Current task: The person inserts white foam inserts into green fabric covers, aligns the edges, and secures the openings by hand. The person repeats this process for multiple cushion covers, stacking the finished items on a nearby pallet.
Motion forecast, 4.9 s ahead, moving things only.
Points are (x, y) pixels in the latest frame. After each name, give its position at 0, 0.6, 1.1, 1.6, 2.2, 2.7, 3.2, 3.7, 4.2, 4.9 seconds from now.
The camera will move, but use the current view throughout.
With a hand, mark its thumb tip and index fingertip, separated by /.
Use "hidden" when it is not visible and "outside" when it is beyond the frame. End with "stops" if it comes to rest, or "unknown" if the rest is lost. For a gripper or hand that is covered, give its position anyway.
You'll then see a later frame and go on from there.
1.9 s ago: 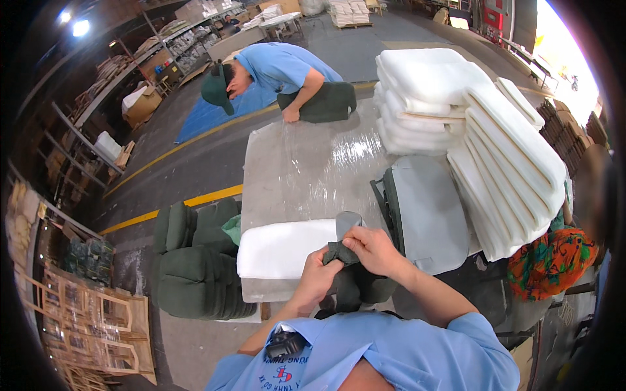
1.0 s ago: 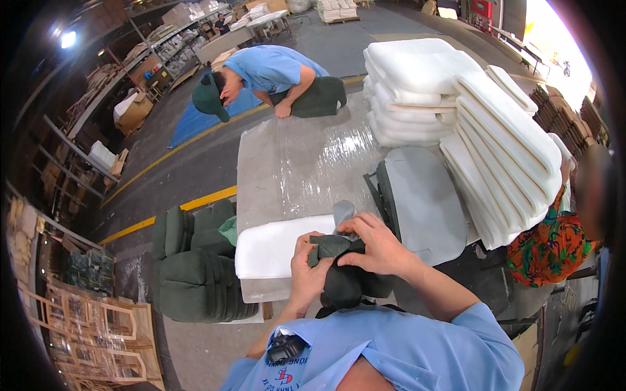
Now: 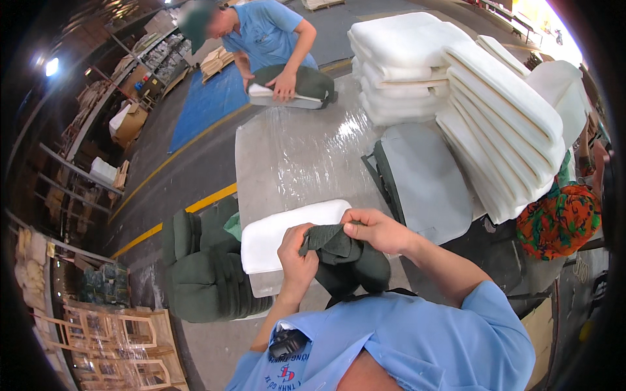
green fabric cushion cover: (347, 259) (356, 261) (352, 266) (333, 253) (328, 247) (340, 208) (312, 192) (283, 207) (269, 230) (270, 247)
left hand: (307, 241)/(313, 228) (342, 277)/(346, 257) (329, 288)/(344, 262) (292, 273)/(313, 240) (284, 233)/(312, 224) (273, 221)/(273, 220) (271, 218)/(268, 212) (271, 207)/(263, 192) (251, 202)/(244, 177) (261, 202)/(256, 188)
right hand: (344, 229)/(343, 233) (337, 235)/(343, 227) (316, 228)/(325, 225) (327, 218)/(316, 208) (351, 229)/(356, 222) (352, 166)/(354, 171) (366, 172)/(370, 167) (307, 214)/(293, 195) (270, 208)/(254, 191) (263, 220)/(254, 206)

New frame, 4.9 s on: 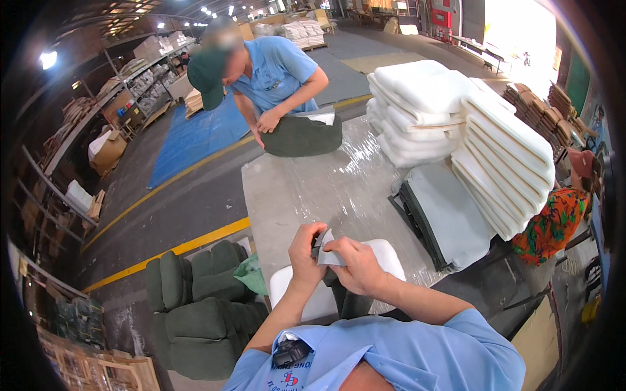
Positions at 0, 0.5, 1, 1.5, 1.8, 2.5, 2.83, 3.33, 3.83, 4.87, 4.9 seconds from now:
green fabric cushion cover: (347, 291) (344, 274) (335, 280) (347, 278) (353, 271) (348, 268) (336, 273) (344, 275) (347, 280) (327, 287) (327, 288)
left hand: (326, 243)/(325, 227) (334, 265)/(343, 259) (309, 243)/(307, 232) (319, 253)/(324, 236) (325, 258)/(332, 247) (335, 258)/(321, 246) (322, 245)/(307, 235) (324, 275)/(333, 265) (332, 307)/(353, 293) (301, 260)/(299, 254) (303, 260)/(299, 253)
right hand: (334, 262)/(328, 247) (342, 228)/(345, 229) (329, 265)/(333, 256) (340, 251)/(336, 244) (344, 243)/(342, 239) (337, 237)/(336, 237) (343, 260)/(337, 249) (345, 243)/(341, 232) (335, 251)/(328, 245) (348, 296)/(346, 284) (350, 290)/(344, 276)

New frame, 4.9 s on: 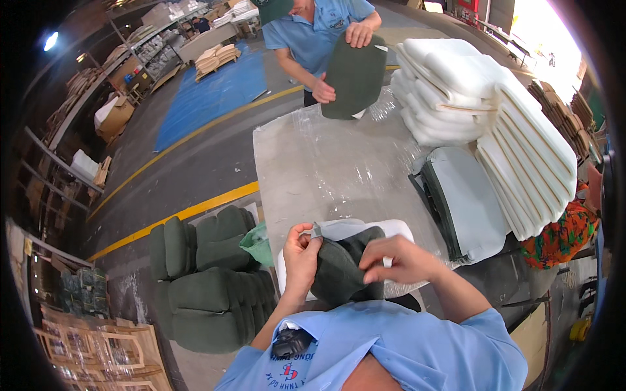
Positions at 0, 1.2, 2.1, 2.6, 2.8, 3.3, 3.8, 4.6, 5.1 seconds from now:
green fabric cushion cover: (342, 266) (358, 263) (306, 245) (341, 266) (326, 254) (291, 229) (272, 216) (291, 252) (340, 259)
left hand: (319, 233)/(316, 225) (333, 250)/(349, 240) (256, 206)/(287, 195) (317, 280)/(343, 266) (285, 252)/(313, 227) (210, 216)/(240, 188) (173, 222)/(199, 180) (238, 272)/(260, 234) (253, 266)/(280, 240)
right hand: (369, 273)/(365, 258) (330, 204)/(335, 214) (342, 219)/(335, 181) (308, 207)/(310, 215) (331, 183)/(330, 182) (345, 232)/(342, 209) (360, 203)/(361, 181) (266, 177)/(276, 166) (260, 181)/(275, 180)

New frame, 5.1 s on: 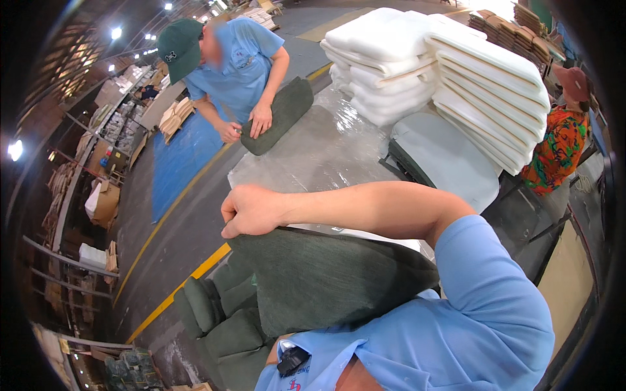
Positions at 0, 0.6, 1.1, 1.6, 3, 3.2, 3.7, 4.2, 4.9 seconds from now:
green fabric cushion cover: (323, 276) (316, 250) (288, 252) (277, 279) (321, 264) (333, 270) (426, 262) (437, 251) (378, 226)
left hand: (249, 307)/(267, 276) (251, 296)/(273, 269) (242, 265)/(272, 238) (235, 267)/(265, 240) (251, 272)/(269, 260) (271, 297)/(304, 263) (386, 304)/(411, 273) (412, 303)/(431, 275) (400, 275)/(416, 241)
right hand: (225, 236)/(237, 229) (266, 153)/(271, 151) (331, 173)/(333, 173) (285, 237)/(285, 228) (339, 216)/(334, 194) (378, 201)/(379, 199) (387, 211)/(374, 198) (413, 126)/(406, 123) (456, 174)/(452, 172)

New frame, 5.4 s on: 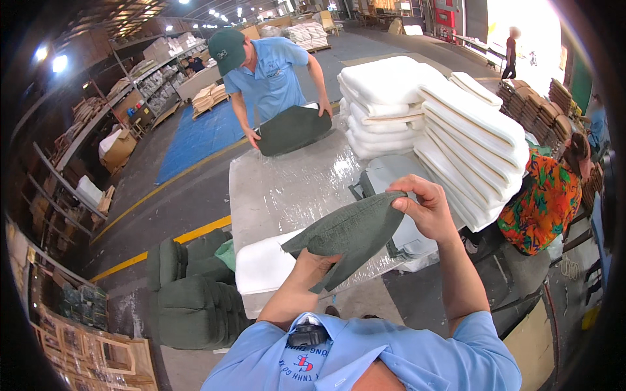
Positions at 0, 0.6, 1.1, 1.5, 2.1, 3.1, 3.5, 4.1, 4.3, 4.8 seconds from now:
green fabric cushion cover: (350, 235) (357, 241) (375, 244) (377, 260) (417, 200) (384, 210) (384, 210) (384, 210) (384, 210) (389, 215)
white foam insert: (272, 262) (272, 262) (272, 262) (272, 262) (272, 262) (285, 248) (273, 238) (283, 237) (288, 242) (285, 257)
left hand: (351, 217)/(368, 207) (325, 230)/(342, 220) (334, 231)/(367, 225) (343, 261)/(364, 252) (260, 269)/(266, 261) (242, 250)/(247, 255) (226, 250)/(237, 254) (267, 251)/(264, 236) (277, 265)/(279, 246) (270, 278)/(277, 260)
right hand: (395, 202)/(392, 189) (397, 206)/(399, 203) (418, 218)/(417, 218) (435, 239)/(435, 237) (442, 138)/(441, 131) (349, 232)/(353, 232) (352, 218)/(347, 228) (357, 226)/(350, 236) (361, 222)/(361, 228) (385, 186)/(394, 180)

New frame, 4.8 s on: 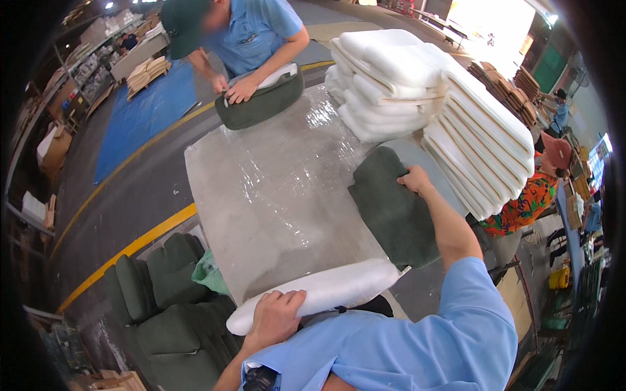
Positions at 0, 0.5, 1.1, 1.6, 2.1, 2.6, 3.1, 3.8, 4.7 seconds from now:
green fabric cushion cover: (393, 207) (357, 168) (338, 229) (349, 263) (342, 270) (321, 282) (300, 288) (301, 289) (287, 308)
white foam insert: (318, 293) (309, 311) stops
left hand: (297, 318)/(302, 296) (301, 233)/(285, 209) (287, 262)/(308, 242) (267, 284)/(293, 270) (266, 295)/(275, 281) (239, 295)/(256, 302) (249, 329)/(253, 318) (258, 320)/(242, 306) (242, 322)/(242, 312)
right hand: (395, 178)/(400, 170) (393, 174)/(388, 161) (379, 225)/(373, 210) (434, 267)/(439, 250) (277, 276)/(274, 274) (257, 293)/(260, 300) (238, 306)/(244, 304) (245, 292)/(245, 293) (374, 290)/(371, 280)

